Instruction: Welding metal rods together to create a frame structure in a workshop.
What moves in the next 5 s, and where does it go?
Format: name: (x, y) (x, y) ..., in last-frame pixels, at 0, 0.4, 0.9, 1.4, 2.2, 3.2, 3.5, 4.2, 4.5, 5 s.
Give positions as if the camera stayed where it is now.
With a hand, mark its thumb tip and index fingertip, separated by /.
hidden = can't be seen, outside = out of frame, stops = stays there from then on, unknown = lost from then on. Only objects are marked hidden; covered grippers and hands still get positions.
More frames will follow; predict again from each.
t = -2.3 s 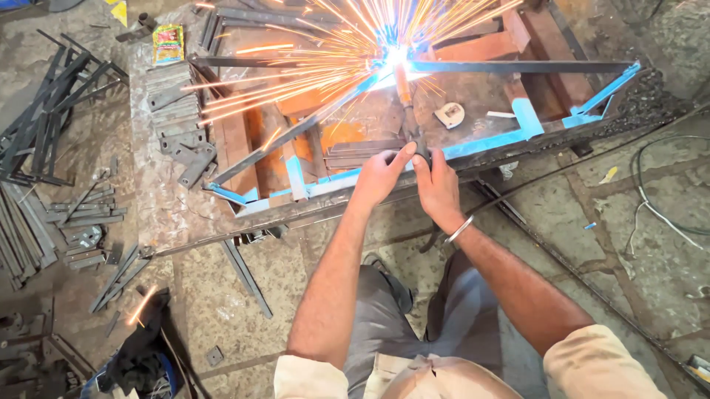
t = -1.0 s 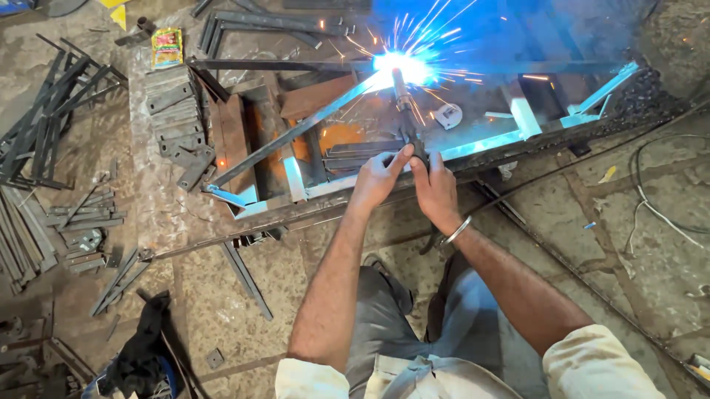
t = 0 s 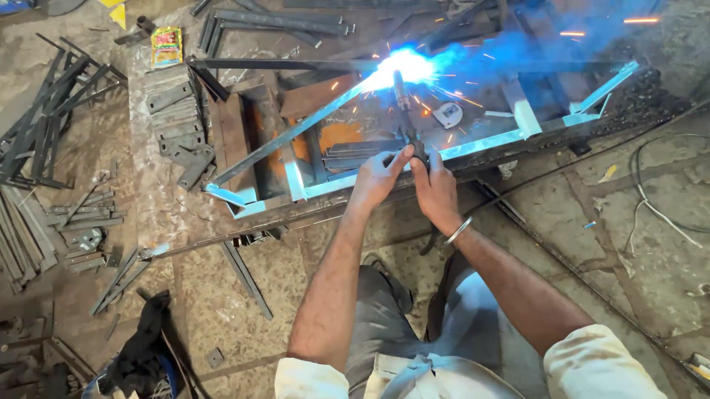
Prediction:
black MIG welding torch: (409, 132) (409, 131) (410, 131) (407, 133) (409, 132) (413, 132) (411, 129) (486, 171) (554, 169) outside
left hand: (410, 151)/(403, 161) (408, 150)/(402, 160) (409, 149)/(402, 160) (407, 151)/(401, 159) (408, 152)/(398, 160) (410, 154)/(402, 161) (409, 150)/(397, 160) (412, 157)/(396, 162) (423, 154)/(400, 159) (446, 138)/(435, 135)
right hand: (413, 160)/(423, 158) (412, 159)/(422, 153) (413, 159)/(422, 158) (412, 160)/(419, 157) (413, 160)/(418, 160) (415, 162)/(418, 163) (414, 159)/(419, 163) (485, 183)/(478, 179) (559, 176)/(537, 172) outside

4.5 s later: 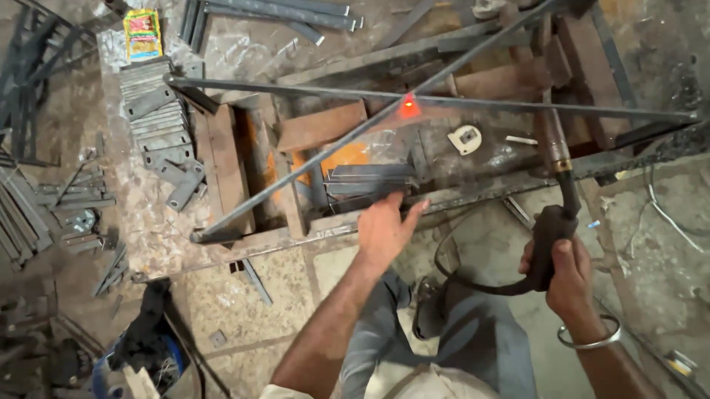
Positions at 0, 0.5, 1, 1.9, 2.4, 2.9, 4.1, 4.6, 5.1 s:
black MIG welding torch: (558, 222) outside outside outside outside outside (707, 114) outside outside
X-shaped frame of crossed steel bars: (408, 99) (408, 99) (408, 99) (408, 99) (405, 141) (426, 148) (346, 163) stops
left hand: (425, 202)/(401, 201) (447, 169)/(435, 162) (449, 180)/(433, 172) (382, 279)/(362, 275) (366, 239)/(350, 227) (353, 201)/(339, 189) (413, 321)/(379, 309) (397, 283)/(371, 275) (398, 260)/(378, 250)
right hand: (564, 237)/(541, 222) outside outside outside (535, 151)/(554, 126) (558, 160)/(576, 135) (708, 101)/(695, 111) outside outside

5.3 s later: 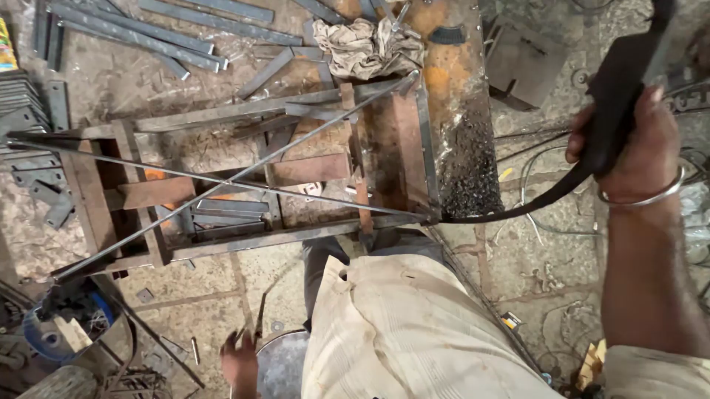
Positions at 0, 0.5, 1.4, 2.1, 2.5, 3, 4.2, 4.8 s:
black MIG welding torch: (627, 64) (484, 121) (449, 129) stops
left hand: (248, 331)/(234, 329) (265, 276)/(256, 265) (468, 200)/(443, 142) stops
right hand: (667, 93)/(604, 106) (497, 129)/(500, 151) (463, 146)/(477, 162) (459, 145)/(470, 159) (457, 144)/(465, 161) (458, 145)/(464, 160) (459, 141)/(470, 160) (461, 143)/(472, 162)

